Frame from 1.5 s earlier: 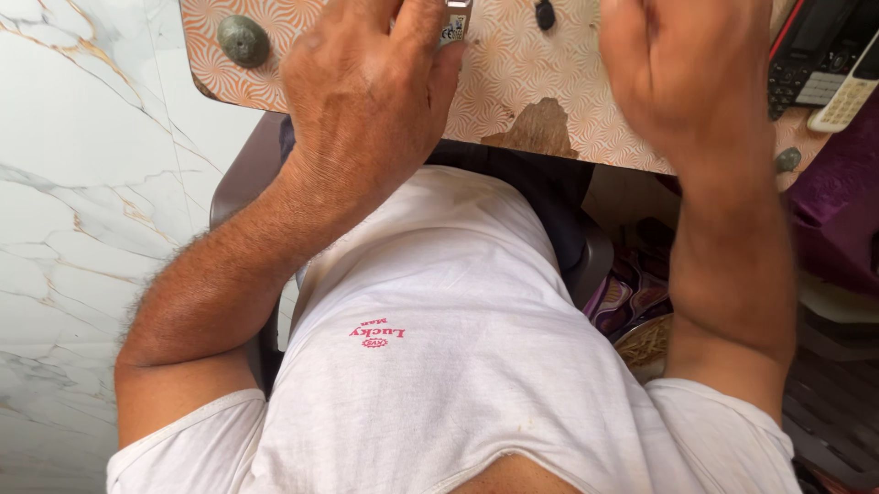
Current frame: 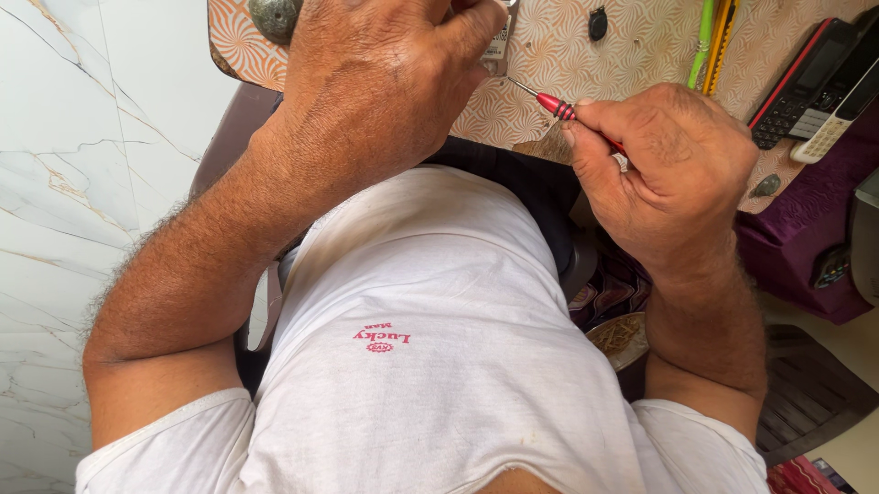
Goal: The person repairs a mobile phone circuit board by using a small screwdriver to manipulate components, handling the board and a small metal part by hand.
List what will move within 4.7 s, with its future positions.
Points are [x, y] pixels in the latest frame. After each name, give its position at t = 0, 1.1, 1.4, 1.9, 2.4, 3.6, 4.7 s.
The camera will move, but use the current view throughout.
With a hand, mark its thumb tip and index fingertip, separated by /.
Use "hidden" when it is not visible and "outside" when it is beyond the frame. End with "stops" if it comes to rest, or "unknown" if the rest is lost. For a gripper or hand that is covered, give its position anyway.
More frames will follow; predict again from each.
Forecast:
small red screwdriver: [566, 113] [537, 96] [536, 89] [523, 87] [533, 89] stops
small metal plate with label: [499, 38] [496, 38] [503, 34] [495, 17] [495, 14] [506, 15] [508, 9]
left hand: [476, 65]/[484, 17] [463, 55]/[478, 20] [472, 47]/[478, 21] [456, 50]/[470, 31] [460, 57]/[466, 26] [463, 51]/[482, 25] [463, 55]/[478, 21]
right hand: [577, 120]/[588, 117] [550, 115]/[562, 111] [532, 114]/[563, 107] [532, 117]/[549, 109] [537, 111]/[566, 100] [552, 105]/[569, 97] [563, 124]/[566, 118]

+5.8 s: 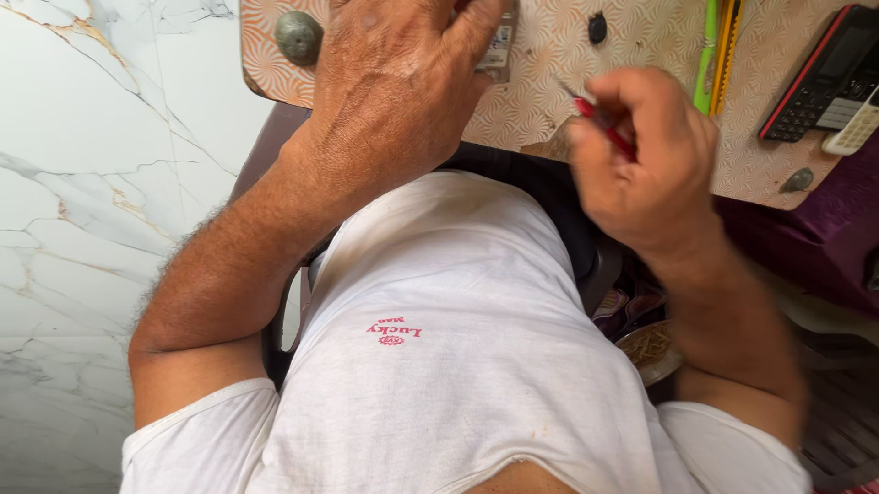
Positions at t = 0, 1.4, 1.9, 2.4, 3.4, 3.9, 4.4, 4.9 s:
small red screwdriver: [602, 122] [655, 94] [623, 98] [722, 154] [601, 27] [585, 37] [556, 44] [500, 30]
small metal plate with label: [499, 45] [574, 115] [557, 101] [493, 72] [483, 6] [478, 8] [474, 9] outside
left hand: [477, 72]/outside [577, 95]/[547, 130] [565, 98]/[528, 100] [513, 86]/[522, 48] [465, 57]/outside [453, 51]/outside [453, 42]/outside [439, 35]/[443, 4]
right hand: [578, 115]/[599, 92] [594, 107]/[600, 99] [607, 125]/[632, 68] [658, 146]/[646, 95] [552, 48]/outside [546, 43]/[679, 15] [517, 52]/[607, 18] [514, 70]/[558, 62]

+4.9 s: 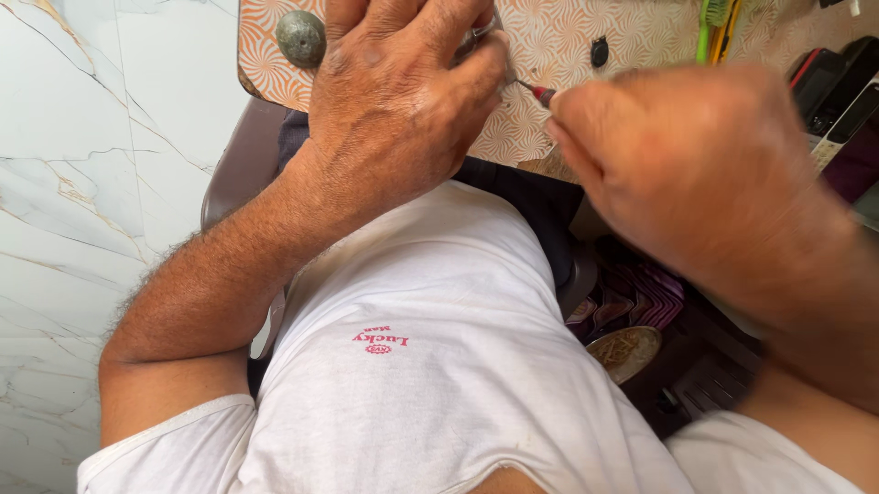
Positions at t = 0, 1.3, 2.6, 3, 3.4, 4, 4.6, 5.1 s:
small red screwdriver: [544, 96] [547, 81] [534, 72] [526, 67] [562, 79] [539, 71] [560, 84] [533, 70]
small metal plate with label: [503, 58] hidden hidden hidden hidden hidden hidden [495, 28]
left hand: [476, 88]/[485, 61] [468, 83]/[474, 42] [478, 79]/[499, 39] [479, 80]/[498, 39] [478, 80]/[499, 35] [485, 82]/[503, 34] [491, 72]/[506, 34] [500, 70]/[510, 32]
right hand: [554, 133]/[600, 134] [561, 107]/[590, 79] [574, 105]/[592, 96] [565, 116]/[577, 86] [560, 106]/[614, 83] [560, 91]/[598, 80] [579, 97]/[608, 100] [590, 87]/[603, 88]

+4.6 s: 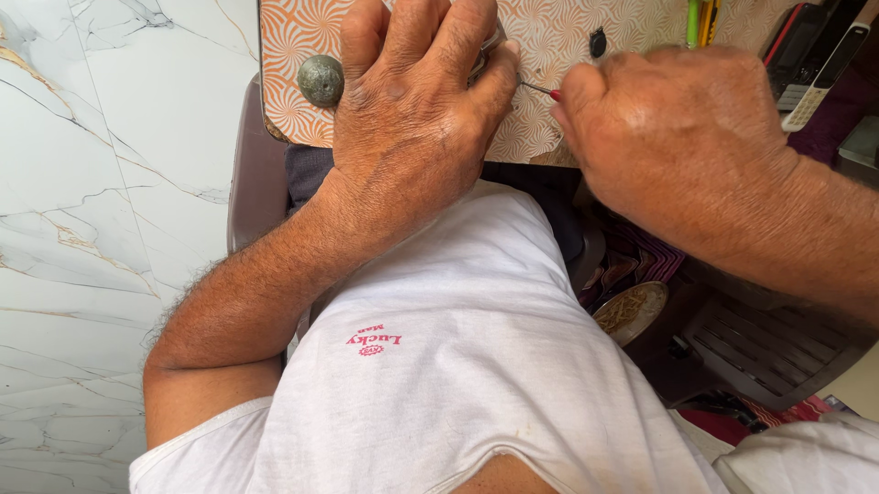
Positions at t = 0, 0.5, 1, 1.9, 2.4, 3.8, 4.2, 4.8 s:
small red screwdriver: [555, 95] [525, 84] [586, 120] [537, 118] [558, 137] [531, 129] [564, 128] [535, 88]
small metal plate with label: hidden [482, 49] [495, 50] [520, 69] [552, 74] [524, 97] [511, 74] [489, 31]
left hand: [484, 93]/[495, 54] [493, 91]/[499, 51] [504, 91]/[507, 62] [531, 120]/[550, 90] [546, 132]/[570, 114] [504, 134]/[545, 117] [556, 86]/[607, 68] [489, 82]/[505, 18]
right hand: [577, 107]/[606, 106] [586, 94]/[600, 96] [539, 101]/[557, 90] [534, 111]/[554, 79] [569, 116]/[579, 93] [547, 109]/[550, 90] [571, 110]/[585, 104] [525, 65]/[539, 42]

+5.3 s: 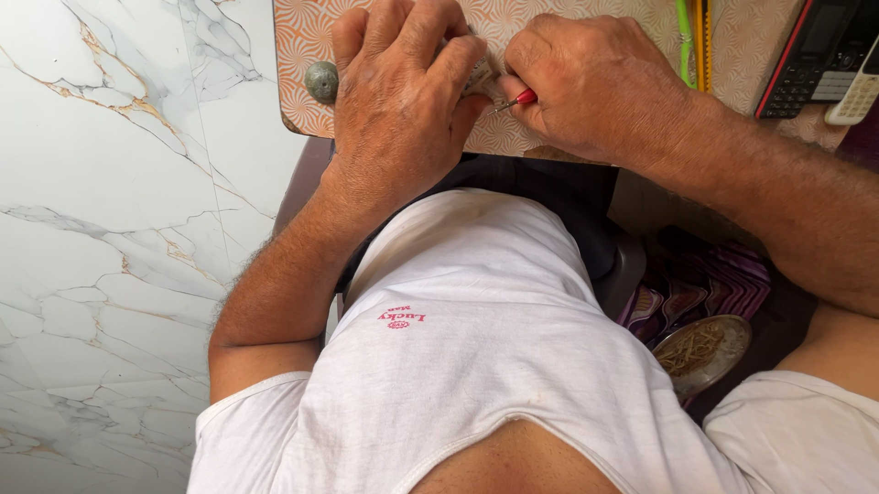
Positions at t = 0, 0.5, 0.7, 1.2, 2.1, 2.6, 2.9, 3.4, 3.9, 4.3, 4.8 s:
small red screwdriver: [526, 97] [504, 105] [549, 89] [684, 111] [724, 157] [712, 164] [692, 154] [628, 150] [594, 143] [595, 134] [595, 132]
small metal plate with label: [479, 73] [481, 76] [477, 67] [437, 74] [524, 98] [574, 111] stops
green phone circuit board: outside outside outside outside outside outside [550, 14] [507, 66] [498, 70] [500, 64] [514, 58]
left hand: [481, 105]/[473, 62] [490, 98]/[482, 49] [484, 105]/[478, 33] [432, 85]/[444, 40] [610, 139]/[629, 122] [567, 20]/outside unknown
right hand: [498, 86]/[531, 78] [501, 103]/[516, 69] [536, 77]/[549, 56] [648, 79]/[666, 83] [694, 123]/[702, 127] [679, 134]/[696, 132] [660, 131]/[677, 129] [600, 126]/[616, 127] [548, 142]/[553, 139] [551, 132]/[552, 125] [551, 129]/[553, 122]

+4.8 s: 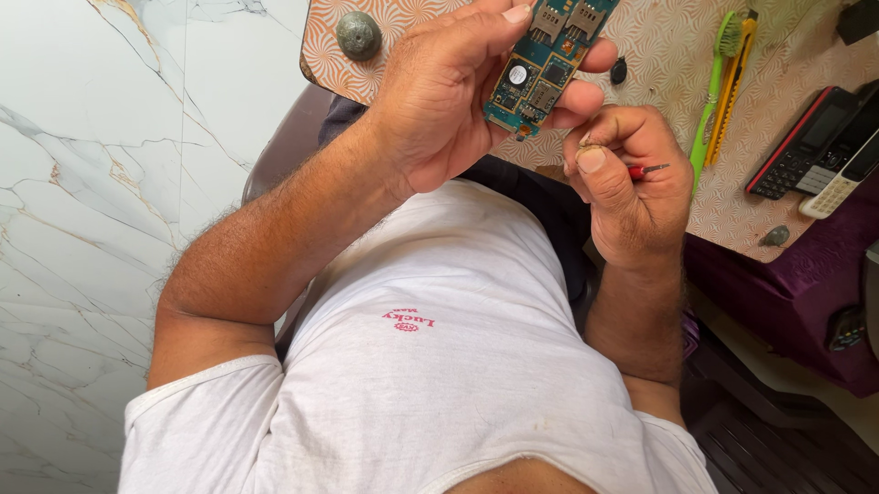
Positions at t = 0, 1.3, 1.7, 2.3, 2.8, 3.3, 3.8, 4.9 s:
small red screwdriver: [637, 172] [625, 164] [630, 170] [630, 170] [621, 180] [620, 184] [641, 199] [615, 195]
green phone circuit board: [549, 58] [548, 67] [547, 68] [547, 69] [557, 85] [551, 84] [542, 77] [548, 112]
left hand: [514, 4]/[576, 5] [550, 78]/[546, 42] [556, 82]/[544, 49] [555, 89]/[542, 54] [559, 124]/[546, 84] [558, 121]/[546, 79] [551, 106]/[536, 61] [554, 138]/[538, 97]
right hand: [592, 153]/[590, 145] [580, 141]/[581, 136] [583, 139]/[594, 137] [583, 136]/[595, 135] [580, 131]/[606, 128] [586, 138]/[608, 136] [606, 152]/[622, 152] [583, 147]/[608, 146]

